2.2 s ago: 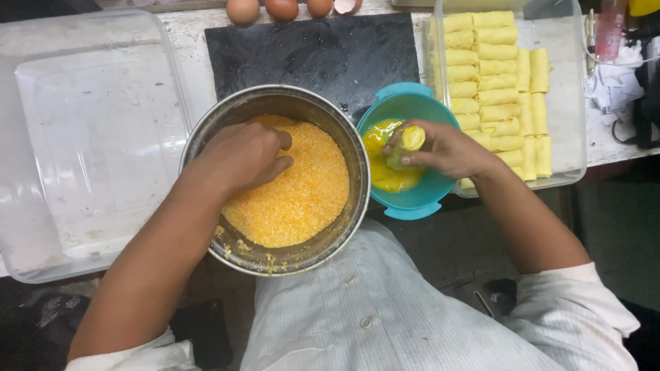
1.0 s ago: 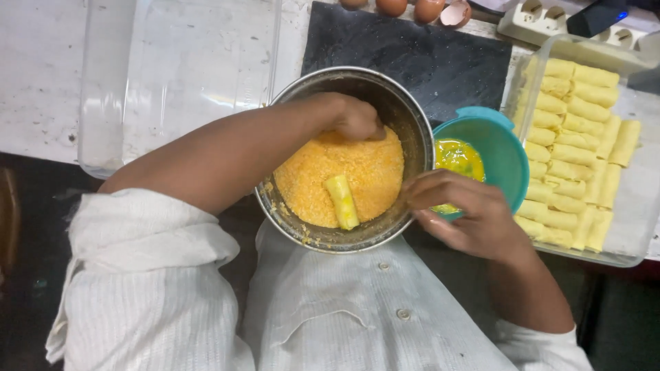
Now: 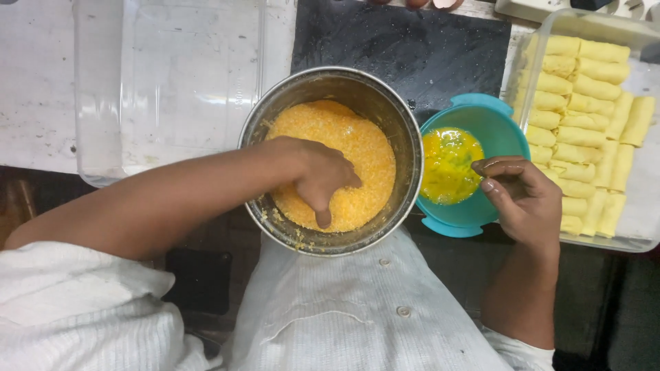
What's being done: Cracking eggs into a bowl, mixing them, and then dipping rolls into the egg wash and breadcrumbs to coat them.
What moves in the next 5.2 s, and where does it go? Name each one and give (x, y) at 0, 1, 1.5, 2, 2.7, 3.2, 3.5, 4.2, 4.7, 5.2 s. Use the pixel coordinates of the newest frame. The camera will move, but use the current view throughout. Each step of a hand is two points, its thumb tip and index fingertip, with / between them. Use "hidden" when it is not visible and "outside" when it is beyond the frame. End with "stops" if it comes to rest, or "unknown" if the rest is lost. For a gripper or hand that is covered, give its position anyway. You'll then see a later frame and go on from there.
yellow roll: hidden (344, 194) (330, 179) (185, 164) hidden hidden hidden hidden hidden hidden
yellow roll: hidden hidden hidden hidden hidden (549, 174) (539, 181) (495, 164) (440, 170) (450, 167)
left hand: (330, 229)/(359, 181) (327, 204)/(333, 186) (322, 196)/(316, 170) (207, 171)/(193, 156) (233, 156)/(249, 138) (309, 163)/(312, 145) (338, 156)/(343, 132) (342, 143)/(346, 135) (342, 144)/(335, 142) (340, 144)/(340, 139)
right hand: (484, 179)/(485, 173) (466, 186)/(467, 175) (464, 182)/(467, 173) (453, 180)/(456, 166) (565, 142)/(558, 132) (562, 189)/(560, 160) (524, 194)/(529, 168) (493, 180)/(492, 160) (443, 185)/(445, 160) (461, 171)/(471, 150)

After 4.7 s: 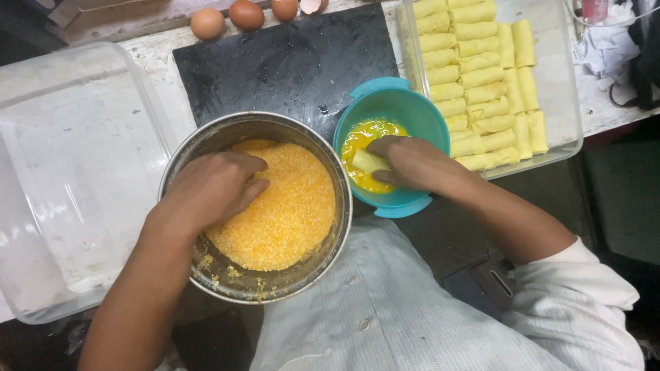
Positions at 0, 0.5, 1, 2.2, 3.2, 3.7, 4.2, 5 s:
yellow roll: (371, 162) (377, 156) (371, 158) (392, 146) (295, 234) (286, 211) (277, 189) (181, 176)
yellow roll: hidden hidden hidden hidden hidden hidden (465, 150) (483, 132)
left hand: (262, 182)/(257, 182) (259, 184)/(260, 176) (258, 186)/(261, 174) (259, 183)/(261, 174) (308, 181)/(309, 171) (302, 267)/(318, 209) (276, 223)/(281, 159) (188, 204)/(179, 178)
right hand: (378, 175)/(371, 151) (385, 158)/(387, 134) (374, 175)/(377, 149) (396, 149)/(390, 128) (393, 177)/(392, 175) (453, 121)/(451, 120) (456, 164)/(449, 138) (474, 136)/(462, 121)

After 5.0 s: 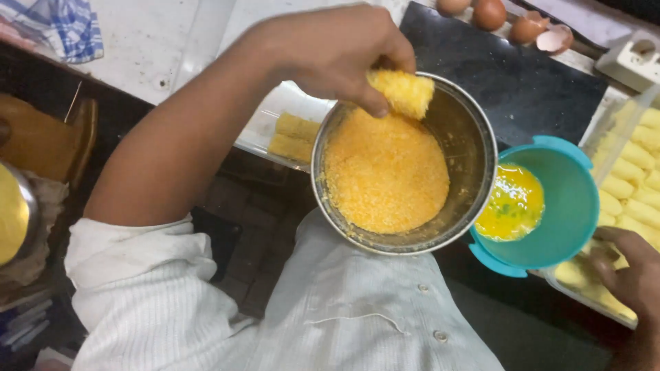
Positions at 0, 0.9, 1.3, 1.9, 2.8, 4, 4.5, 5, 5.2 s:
yellow roll: (398, 92) (319, 112) (316, 108) (312, 101) stops
yellow roll: (608, 258) (623, 227) (501, 190) (493, 204) (506, 189) (534, 195) (485, 190) (405, 195) (410, 196)
left hand: (382, 116)/(390, 92) (311, 113)/(317, 105) (408, 115)/(419, 111) (430, 160)/(420, 150) (437, 150)/(422, 145) (427, 149)/(421, 145) (423, 143)/(445, 143) (464, 188)/(459, 189) (401, 176)/(441, 166)
right hand: (596, 254)/(594, 233) (603, 234)/(604, 217) (517, 204)/(518, 191) (514, 211)/(517, 193) (517, 205)/(525, 178) (535, 200)/(546, 183) (496, 197)/(500, 191) (568, 240)/(579, 239) (583, 245)/(591, 244)

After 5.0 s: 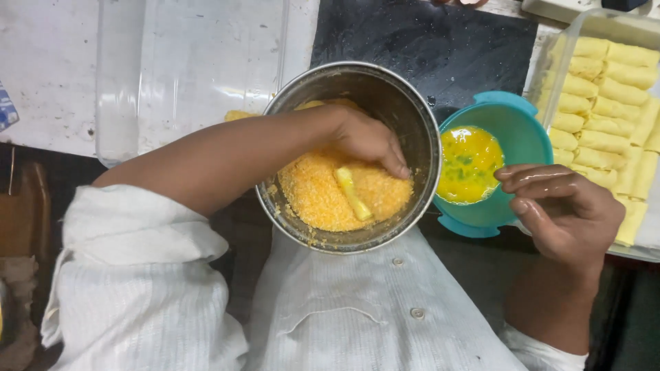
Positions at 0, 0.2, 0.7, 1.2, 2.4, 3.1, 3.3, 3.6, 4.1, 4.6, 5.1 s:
yellow roll: (353, 193) (358, 193) (372, 192) (385, 192) (219, 62) (238, 86) (242, 91) (248, 99) stops
yellow roll: hidden hidden hidden hidden (578, 193) (588, 177) (504, 156) (458, 146) (461, 145) (459, 139) (465, 141)
left hand: (403, 174)/(405, 171) (340, 176)/(380, 155) (317, 193)/(379, 144) (383, 209)/(387, 186) (225, 85)/(214, 64) (270, 116)/(274, 105) (280, 131)/(286, 91) (266, 60)/(272, 47) (369, 162)/(362, 147) (376, 172)/(377, 154) (378, 160)/(371, 142)
right hand: (510, 201)/(519, 197) (530, 198)/(538, 196) (538, 191)/(541, 188) (580, 205)/(587, 185) (570, 203)/(564, 183) (575, 187)/(572, 157) (503, 171)/(506, 143) (475, 166)/(475, 146) (469, 170)/(478, 148) (474, 162)/(479, 141) (466, 162)/(478, 132)

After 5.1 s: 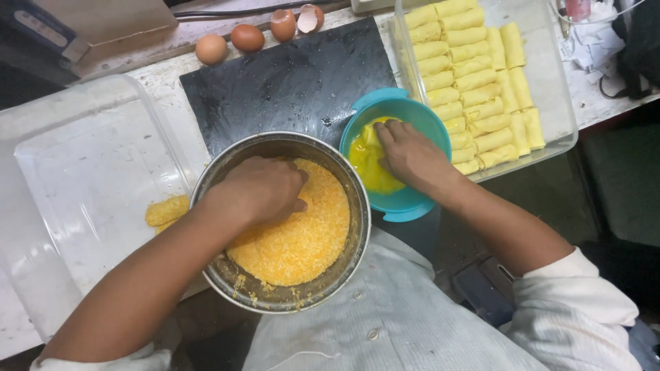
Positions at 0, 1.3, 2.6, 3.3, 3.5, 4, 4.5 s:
yellow roll: (375, 137) (363, 165) (422, 153) (297, 224) (298, 219) (303, 220) (308, 221)
left hand: (303, 208)/(292, 192) (298, 188)/(300, 173) (288, 184)/(288, 180) (329, 201)/(337, 194) (259, 225)/(282, 179) (300, 259)/(270, 199) (322, 244)/(311, 199)
right hand: (383, 159)/(378, 130) (374, 183)/(367, 157) (433, 142)/(424, 133) (396, 216)/(392, 210) (412, 187)/(409, 185) (392, 176)/(384, 166) (445, 146)/(441, 136)

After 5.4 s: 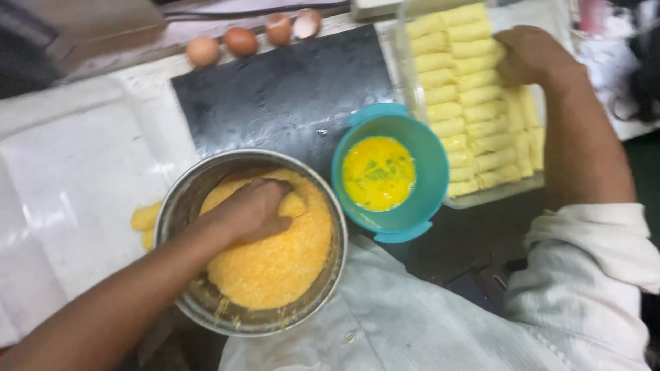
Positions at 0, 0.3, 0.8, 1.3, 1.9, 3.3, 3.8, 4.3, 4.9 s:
yellow roll: (290, 204) (223, 239) (117, 204) (157, 192) (140, 203) stops
yellow roll: (505, 60) (515, 60) (527, 61) (538, 61) (394, 157) (366, 171) (397, 180) (394, 155) (375, 187)
left hand: (288, 221)/(291, 198) (224, 256)/(237, 231) (130, 211)/(132, 190) (145, 220)/(159, 170) (263, 225)/(286, 197) (266, 216)/(277, 198) (266, 213)/(269, 200) (266, 212)/(266, 199) (267, 212)/(262, 202)

